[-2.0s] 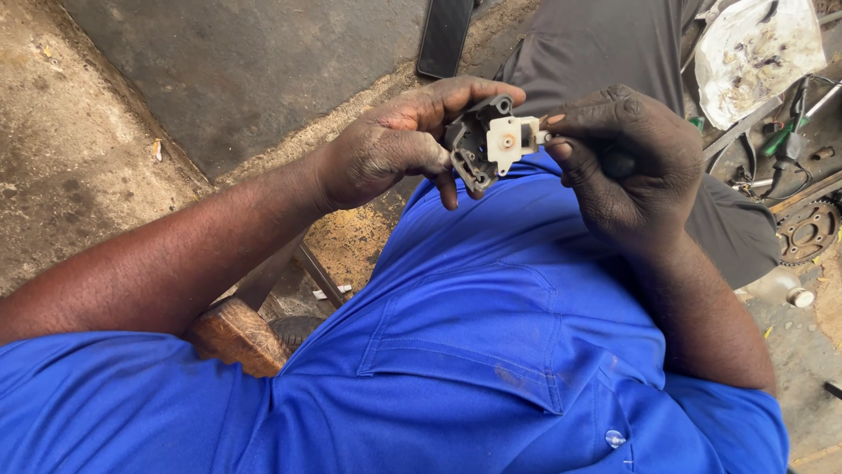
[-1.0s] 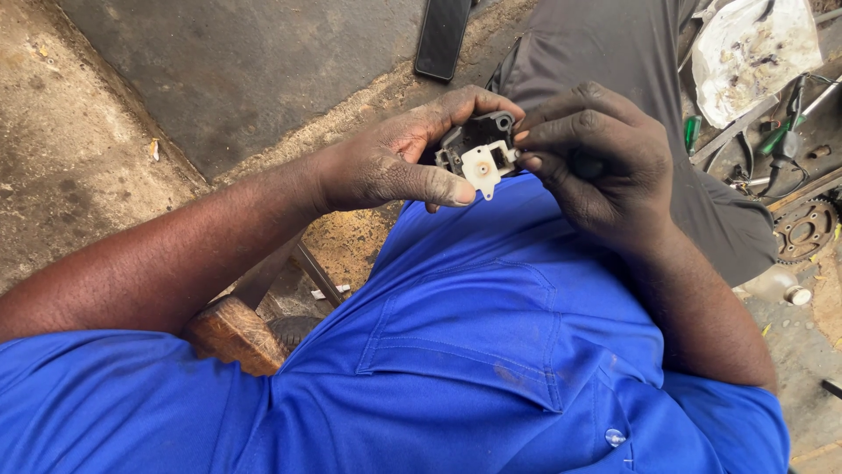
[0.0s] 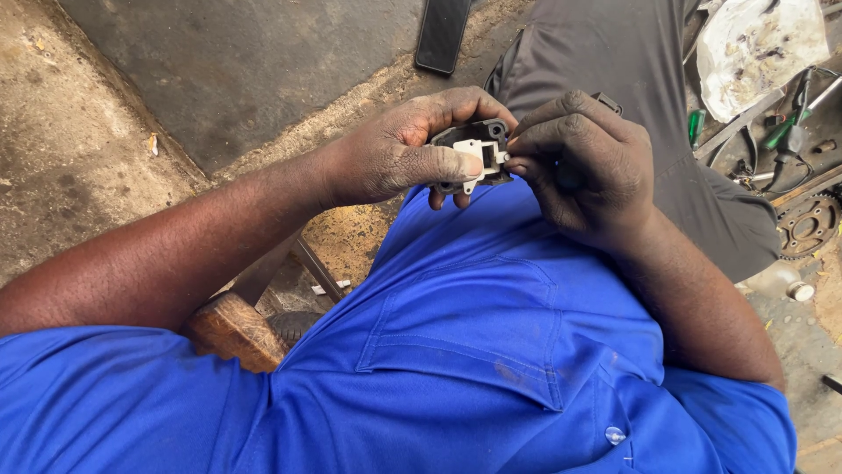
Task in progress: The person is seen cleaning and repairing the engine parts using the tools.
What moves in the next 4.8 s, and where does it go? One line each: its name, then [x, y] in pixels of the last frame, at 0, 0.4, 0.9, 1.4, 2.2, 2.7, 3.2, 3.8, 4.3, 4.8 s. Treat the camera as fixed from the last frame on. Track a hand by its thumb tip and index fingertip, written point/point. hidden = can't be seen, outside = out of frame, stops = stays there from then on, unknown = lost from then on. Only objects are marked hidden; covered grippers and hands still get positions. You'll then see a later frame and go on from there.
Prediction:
black plastic switch housing: [476, 145] [470, 155] [473, 151] [477, 153] [473, 159] [474, 161] [466, 162] [464, 168] stops
white plastic switch insert: [478, 161] [475, 167] [475, 156] [468, 155] [555, 153] [560, 132] [520, 146] [515, 143] [514, 166] [496, 166]
green-handled screwdriver: [568, 176] [570, 182] [564, 182] [550, 175] [630, 177] [630, 166] [599, 168] [590, 169] [599, 177] [586, 181]
left hand: [476, 168]/[509, 133] [480, 150]/[512, 133] [483, 151]/[509, 129] [479, 174]/[507, 105] [469, 95]/[508, 88] [461, 85]/[511, 88] [460, 85]/[507, 91] [465, 90]/[517, 102] [465, 94]/[493, 137] [467, 94]/[494, 142]
right hand: [501, 161]/[521, 146] [501, 168]/[521, 153] [500, 165]/[517, 149] [488, 188]/[489, 125] [548, 188]/[582, 124] [548, 160]/[596, 103] [519, 169]/[543, 116] [512, 168]/[519, 109] [531, 172]/[526, 134] [514, 169]/[514, 143]

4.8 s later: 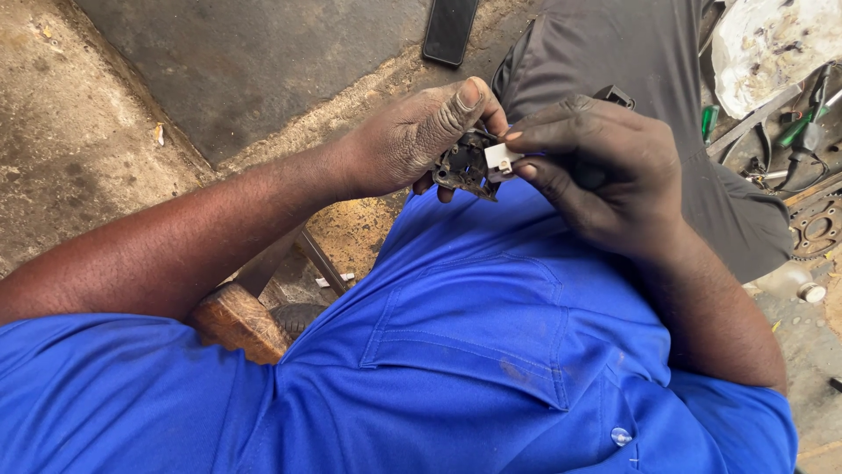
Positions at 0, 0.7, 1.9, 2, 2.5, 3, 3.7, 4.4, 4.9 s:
black plastic switch housing: [466, 165] [464, 167] [481, 148] [484, 144] [496, 140] [552, 73] [522, 78] [597, 107] [640, 206]
white plastic switch insert: hidden hidden [566, 146] [571, 139] [720, 119] [650, 168] [634, 171] stops
green-handled screwdriver: [591, 175] hidden [583, 153] [575, 152] [716, 121] [635, 164] [617, 162] [782, 257] [623, 375]
left hand: [471, 87]/[498, 138] [478, 94]/[495, 146] [480, 107]/[496, 124] [483, 116]/[498, 113] [488, 102]/[506, 109] outside/[571, 53] outside/[538, 64] [611, 44]/[613, 96] [714, 163]/[666, 197]
right hand: [518, 164]/[519, 137] [497, 168]/[497, 152] [522, 153]/[541, 138] [515, 153]/[534, 138] [669, 116]/[675, 96] [607, 162]/[612, 155] [600, 153]/[609, 142] [809, 278]/outside [649, 458]/[654, 401]

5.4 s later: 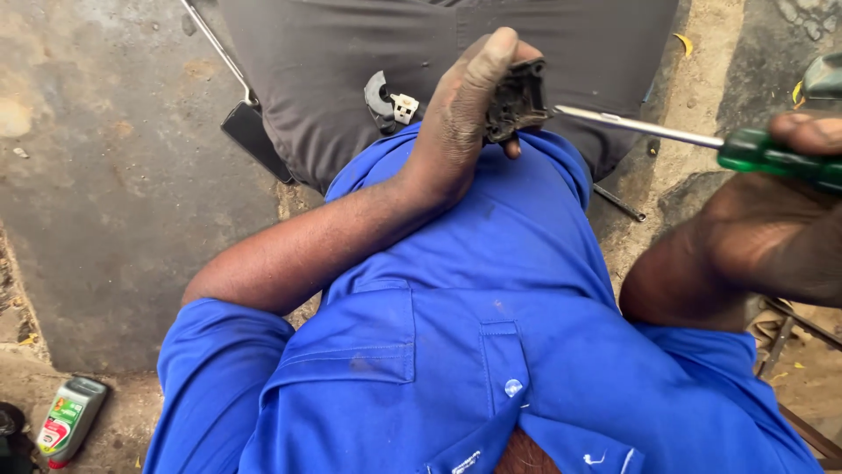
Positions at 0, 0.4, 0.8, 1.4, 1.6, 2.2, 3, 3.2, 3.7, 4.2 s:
black plastic switch housing: [516, 100] [513, 103] [506, 100] [513, 103] [486, 106] [407, 41] [385, 0] outside outside outside
green-handled screwdriver: [712, 133] [692, 149] [663, 157] [617, 175] [592, 155] [515, 71] [412, 14] outside outside outside
left hand: [501, 41]/[539, 67] [490, 45]/[535, 68] [495, 41]/[530, 67] [505, 56]/[518, 89] [487, 39]/[503, 83] outside/[415, 13] outside outside outside outside

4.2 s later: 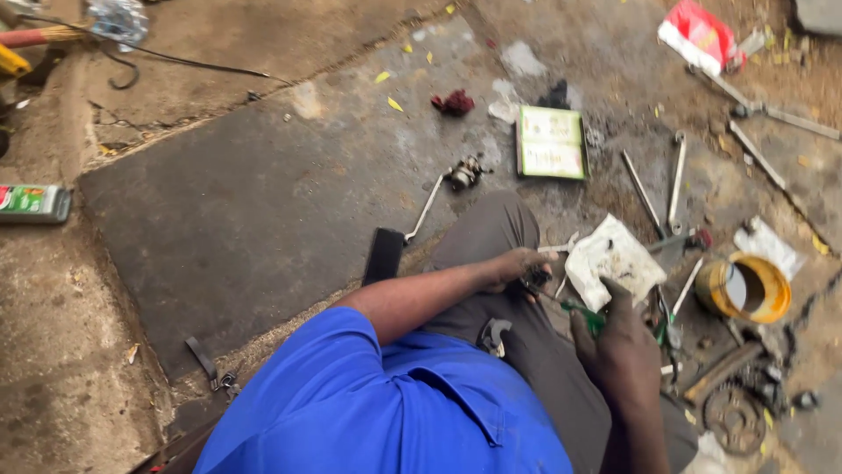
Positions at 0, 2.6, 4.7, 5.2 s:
black plastic switch housing: [534, 276] [515, 296] hidden hidden
green-handled screwdriver: [587, 316] [529, 302] hidden hidden
left hand: [555, 257]/[548, 275] [537, 283]/[524, 294] unknown
right hand: [576, 316]/[609, 284] [519, 298]/[533, 293] unknown

